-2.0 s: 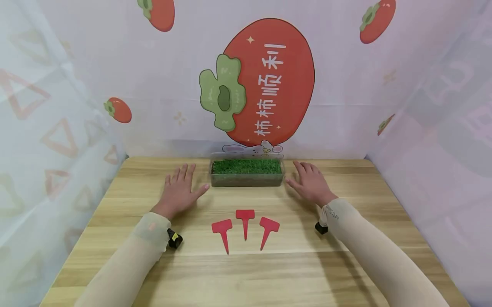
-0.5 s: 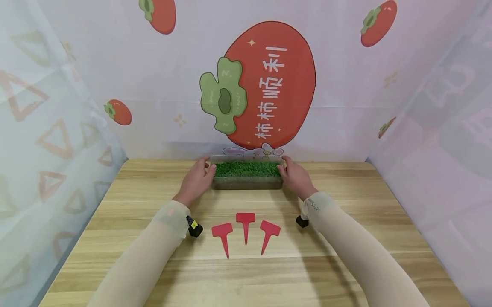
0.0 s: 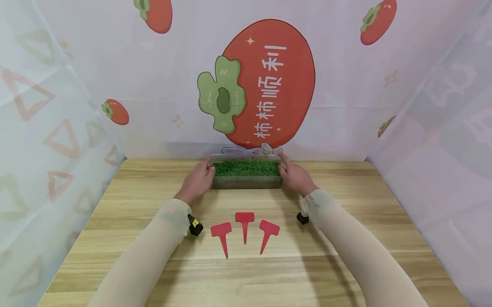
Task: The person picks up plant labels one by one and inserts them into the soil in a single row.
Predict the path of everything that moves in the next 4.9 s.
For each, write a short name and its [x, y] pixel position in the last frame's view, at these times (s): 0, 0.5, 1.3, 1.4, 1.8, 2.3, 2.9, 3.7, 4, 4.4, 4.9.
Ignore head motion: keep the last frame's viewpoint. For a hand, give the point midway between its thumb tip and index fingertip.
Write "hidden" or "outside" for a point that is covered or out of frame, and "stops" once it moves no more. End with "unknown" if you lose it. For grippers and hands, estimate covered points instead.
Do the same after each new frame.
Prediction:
clear planter box with green grass: [247, 173] [246, 174] [246, 173] [246, 173] [246, 175] [247, 178] [246, 180] stops
right hand: [276, 160] [277, 159] [277, 159] [277, 159] [278, 161] [278, 163] [279, 166] stops

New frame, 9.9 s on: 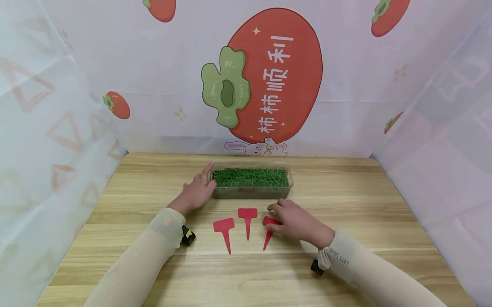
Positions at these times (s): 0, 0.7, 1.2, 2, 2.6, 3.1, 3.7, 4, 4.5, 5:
red T-shaped plant label: [271, 228] [270, 227] [269, 228] [268, 227] [271, 222] [271, 215] [272, 195] [273, 186] [269, 173] [272, 170]
right hand: [264, 221] [262, 230] [260, 231] [258, 228] [264, 217] [265, 211] [270, 192] [270, 184] [267, 170] [269, 167]

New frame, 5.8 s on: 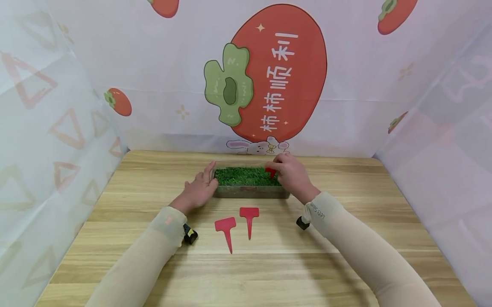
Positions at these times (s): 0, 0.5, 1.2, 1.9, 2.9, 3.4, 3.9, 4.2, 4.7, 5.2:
right hand: [268, 170] [268, 169] [267, 169] [268, 169] [254, 189] [242, 213] [240, 227] stops

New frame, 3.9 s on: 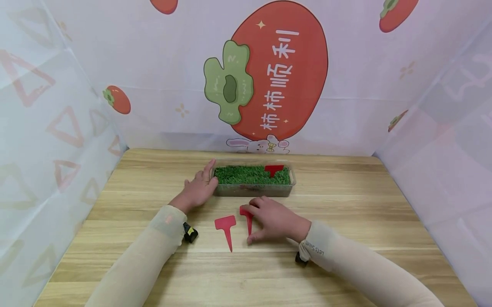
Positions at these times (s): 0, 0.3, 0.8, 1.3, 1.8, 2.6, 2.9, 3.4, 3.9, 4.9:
red T-shaped plant label: [249, 216] [249, 216] [249, 216] [249, 216] [249, 215] [248, 215] [249, 213] [251, 210] [248, 209] [252, 190]
right hand: [240, 226] [239, 227] [239, 227] [239, 225] [239, 225] [238, 221] [238, 220] [239, 221] [240, 209] [248, 192]

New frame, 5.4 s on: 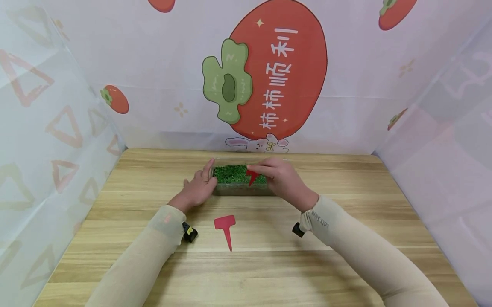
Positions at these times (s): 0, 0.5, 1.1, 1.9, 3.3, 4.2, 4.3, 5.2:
right hand: [251, 171] [249, 165] [247, 166] [245, 168] [252, 161] [240, 180] [237, 187] [217, 230]

